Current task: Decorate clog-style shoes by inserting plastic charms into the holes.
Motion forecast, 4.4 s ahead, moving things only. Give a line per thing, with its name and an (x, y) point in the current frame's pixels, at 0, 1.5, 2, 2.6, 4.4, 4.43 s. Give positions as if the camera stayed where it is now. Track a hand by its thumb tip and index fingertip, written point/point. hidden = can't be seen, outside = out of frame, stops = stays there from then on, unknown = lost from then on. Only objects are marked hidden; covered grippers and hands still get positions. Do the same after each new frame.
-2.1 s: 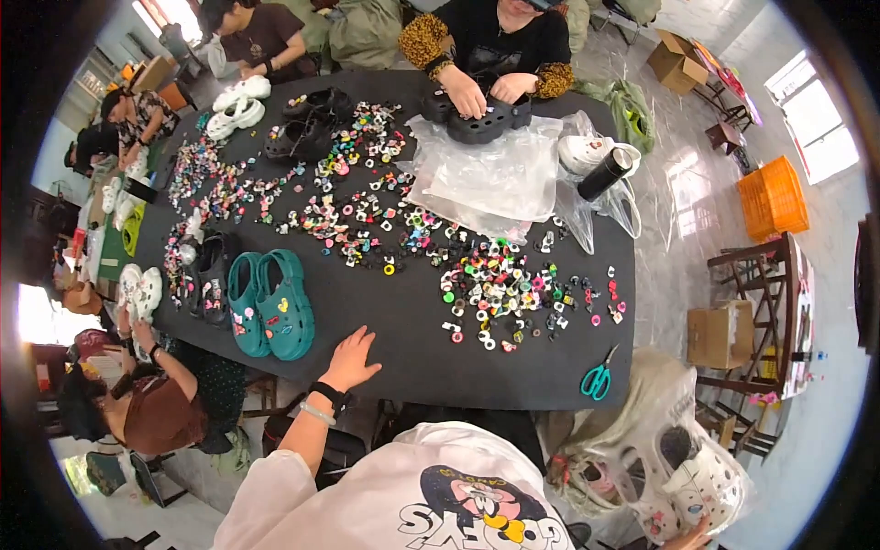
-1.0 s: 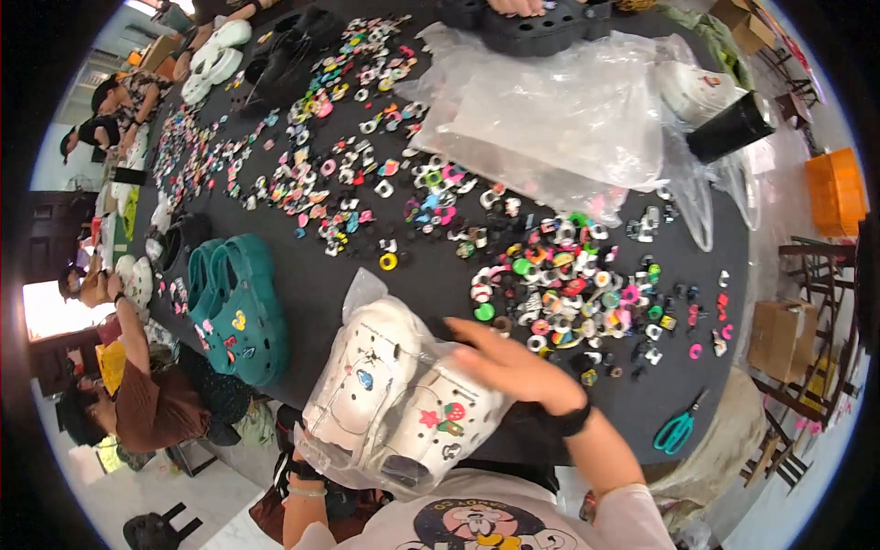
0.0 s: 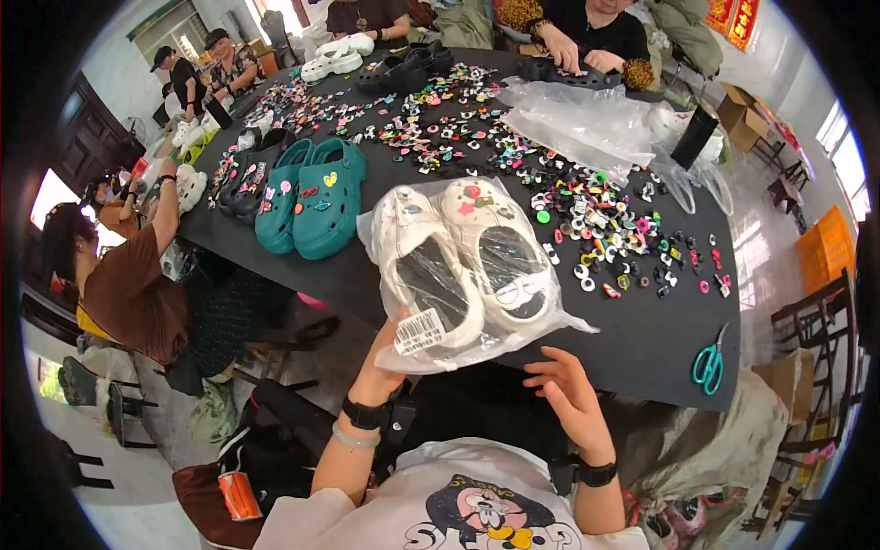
white clog with blue planet charm: (424, 268) (429, 277) (425, 277) (427, 275) (446, 406) (444, 406)
white clog with strawberry charm: (498, 252) (500, 251) (495, 252) (497, 249) (514, 329) (512, 329)
clear plastic shoe bag: (463, 278) (469, 298) (474, 302) (468, 291) (483, 344) (482, 343)
left hand: (390, 317)/(411, 305) (411, 430)/(397, 393) (394, 414)/(383, 382) (446, 407)/(444, 393) (361, 306)/(346, 299) (356, 305)/(340, 300)
right hand: (543, 387)/(544, 353) (448, 410)/(448, 416) (611, 353)/(608, 373) (518, 402)/(513, 372) (533, 433)/(541, 407) (531, 432)/(538, 405)

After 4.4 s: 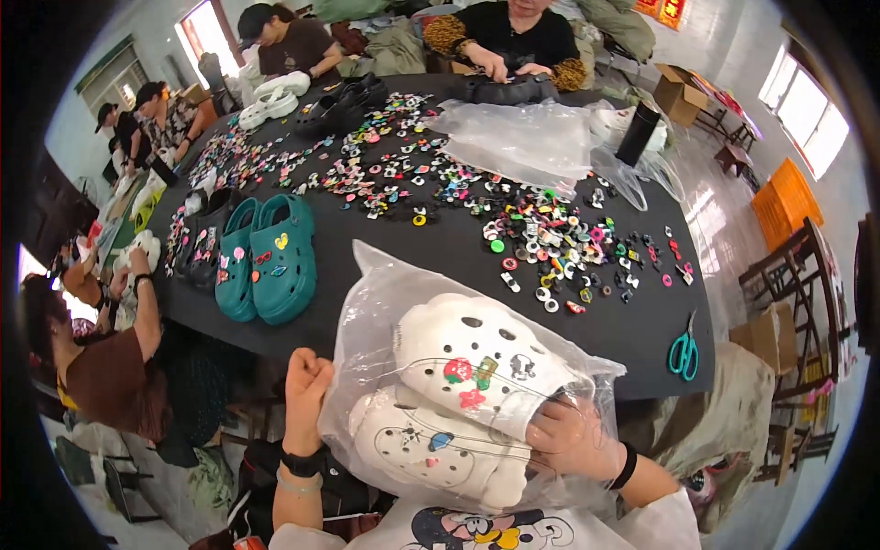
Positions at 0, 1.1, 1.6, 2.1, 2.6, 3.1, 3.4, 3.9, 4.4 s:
white clog with blue planet charm: (435, 448) (483, 420) (421, 308) (404, 294) stops
white clog with strawberry charm: (484, 364) (512, 339) (475, 250) (461, 258) stops
clear plastic shoe bag: (458, 385) (328, 337) (272, 412) (290, 434) (304, 469) (406, 430) (390, 418) (434, 455) (428, 415)
thin clear plastic tie: hidden (609, 351) (541, 303) (475, 258) (475, 258) (475, 258) (475, 258) (475, 258) hidden
left hand: (330, 367)/(314, 365) (209, 365)/(221, 345) (198, 457)/(194, 432) (266, 502)/(232, 482) (331, 477)/(304, 442) (413, 464)/(405, 424) (353, 453)/(380, 444) (427, 477)/(430, 429) (318, 412)/(395, 381)
right hand: (521, 455)/(522, 431) (544, 415)/(543, 388) (459, 306)/(483, 297) (422, 436)/(386, 355) (434, 465)/(428, 460) (448, 432)/(423, 419) (461, 441)/(439, 429) (467, 478)/(455, 477) (479, 418)/(450, 406)

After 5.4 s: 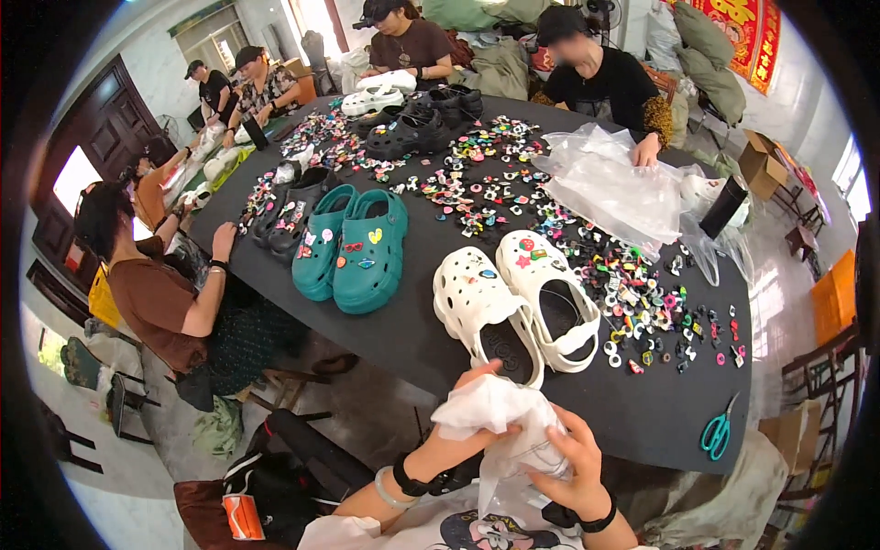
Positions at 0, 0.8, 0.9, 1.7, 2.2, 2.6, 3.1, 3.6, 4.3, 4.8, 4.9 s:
white clog with strawberry charm: (547, 298) (547, 298) (547, 298) (547, 303) (539, 340) stops
clear plastic shoe bag: (503, 423) (491, 371) (493, 367) (493, 353) (461, 388) stops
teal-handled scissors: (718, 432) (718, 432) (718, 432) (718, 432) (718, 432) (717, 427) (711, 427) (699, 434) (534, 437) (528, 412) (532, 413)
thin clear plastic tie: hidden hidden hidden (556, 305) (538, 356) (538, 356) (538, 358) (477, 370) (500, 347) (509, 348) (498, 329)
left hand: (512, 428)/(497, 370) (493, 398)/(484, 356) (497, 401)/(484, 356) (482, 376)/(461, 342) (420, 359)/(425, 335) (512, 344)/(535, 306) (517, 349)/(517, 342) (458, 371)/(439, 368) (488, 337)/(475, 347) (499, 332)/(484, 347) (486, 318)/(473, 338)
right hand: (526, 481)/(543, 424) (503, 361)/(493, 342) (500, 352)/(494, 328) (574, 345)/(589, 320) (564, 421)/(577, 391) (709, 428)/(725, 412) (706, 437)/(730, 421) (698, 450)/(711, 414) (593, 450)/(497, 435) (534, 411)/(494, 399) (537, 414)/(499, 401)

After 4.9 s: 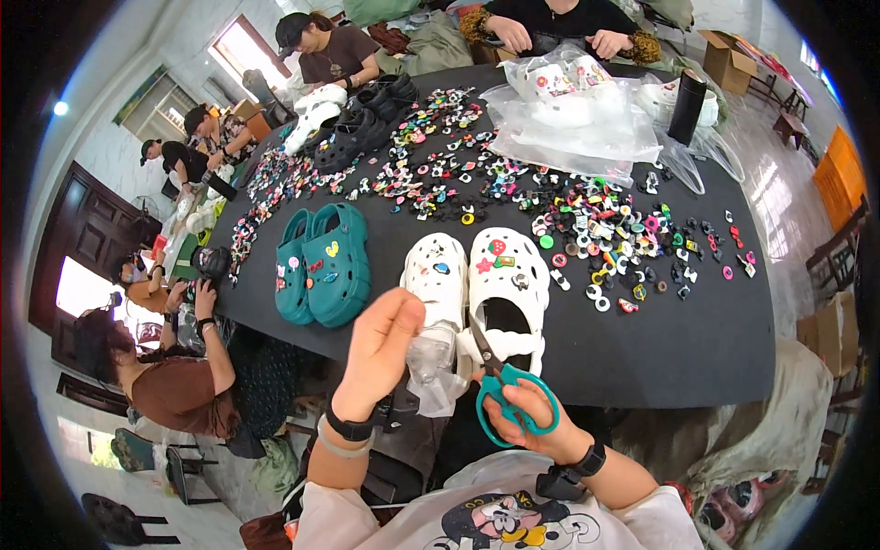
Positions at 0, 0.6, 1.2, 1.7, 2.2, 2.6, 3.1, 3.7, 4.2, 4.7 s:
white clog with blue planet charm: (436, 285) (436, 285) (436, 285) (436, 285) (436, 285) (436, 285) (435, 296) (450, 285) (472, 285) (471, 273)
white clog with strawberry charm: (506, 300) (506, 300) (506, 300) (506, 300) (506, 300) (506, 300) (504, 309) (499, 338) (462, 361) (453, 343)
clear plastic shoe bag: (435, 371) (435, 371) (435, 371) (435, 371) (435, 371) (435, 371) (457, 349) (369, 346) (386, 257) (407, 239)
teal-handled scissors: (503, 385) (694, 364) hidden hidden (755, 318) (730, 341) stops
thin clear plastic tie: (430, 311) (253, 384) (411, 532) hidden hidden hidden hidden hidden hidden hidden
left hand: (417, 303)/(417, 324) (235, 410)/(250, 425) (406, 538)/(415, 544) outside (355, 463)/(349, 455) (449, 382)/(428, 341) (486, 367)/(445, 326) (443, 362)/(445, 331) (404, 323)/(421, 305) (358, 295)/(342, 263)
right hand: (508, 386)/(474, 378) (698, 349)/(697, 324) (717, 291)/(729, 251) (722, 277)/(725, 247) (755, 323)/(765, 302) (739, 343)/(744, 327) (581, 351)/(588, 314) (504, 433)/(508, 382) (527, 419)/(514, 398) (527, 278)/(530, 254)

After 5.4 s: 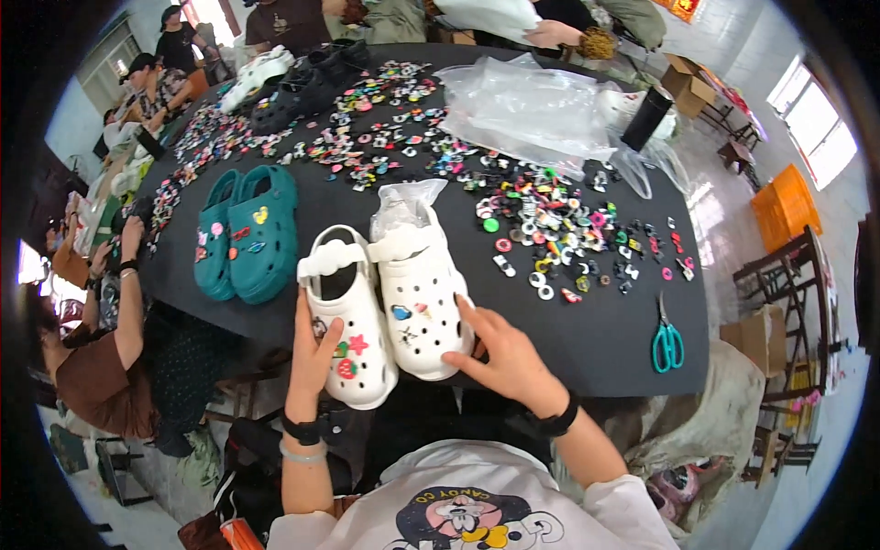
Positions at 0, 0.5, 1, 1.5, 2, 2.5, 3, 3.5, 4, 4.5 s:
white clog with blue planet charm: (417, 291) (444, 289) stops
white clog with strawberry charm: (348, 316) (374, 313) (369, 313) (370, 301) (378, 303) (377, 308) (370, 306) stops
clear plastic shoe bag: (406, 209) (428, 207) stops
red and white charm: (571, 296) (571, 296) (571, 296) (571, 296) (571, 296) (571, 296) (542, 321) (469, 272) (461, 274) (457, 277)
left hand: (342, 322)/(308, 284) (383, 329)/(334, 275) (369, 370)/(324, 312) (409, 373)/(340, 314) (404, 362)/(339, 313) (371, 349)/(341, 316) (362, 350)/(335, 317) stops
right hand: (451, 357)/(462, 298) (484, 354)/(491, 302) (560, 356)/(561, 327) (566, 335)/(572, 313) (586, 326)/(587, 315) (577, 323)/(587, 295) (548, 329)/(544, 329) (482, 289)/(483, 277) (482, 300)/(473, 282) (460, 320)/(466, 296)

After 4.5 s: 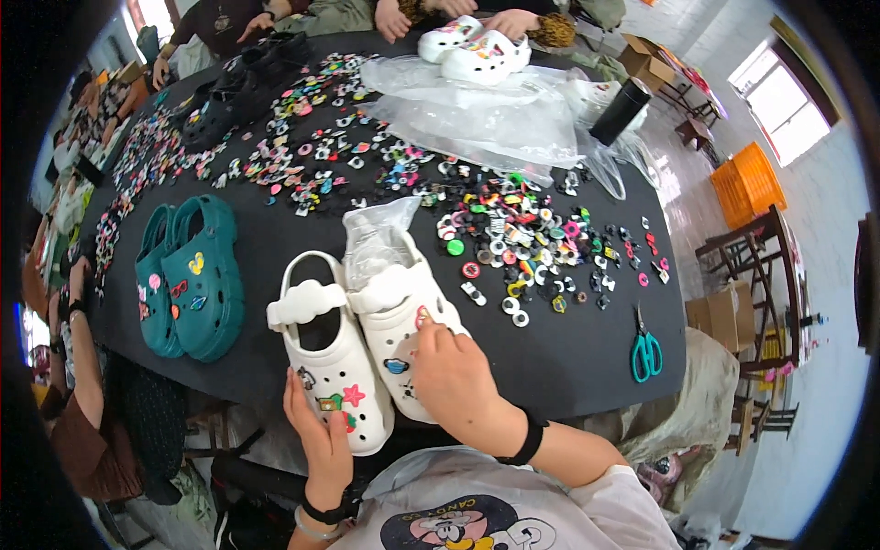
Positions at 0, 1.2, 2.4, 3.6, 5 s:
small red charm: hidden (524, 220) (527, 281) (521, 303) (521, 303)
left hand: (333, 412)/(295, 375) (365, 408)/(325, 365) (355, 408)/(319, 368) (344, 405)/(301, 365) (342, 406)/(302, 364)
right hand: (430, 361)/(433, 334) (521, 225)/(525, 219) (532, 272)/(521, 267) (566, 255)/(560, 237) (584, 236)/(582, 214)

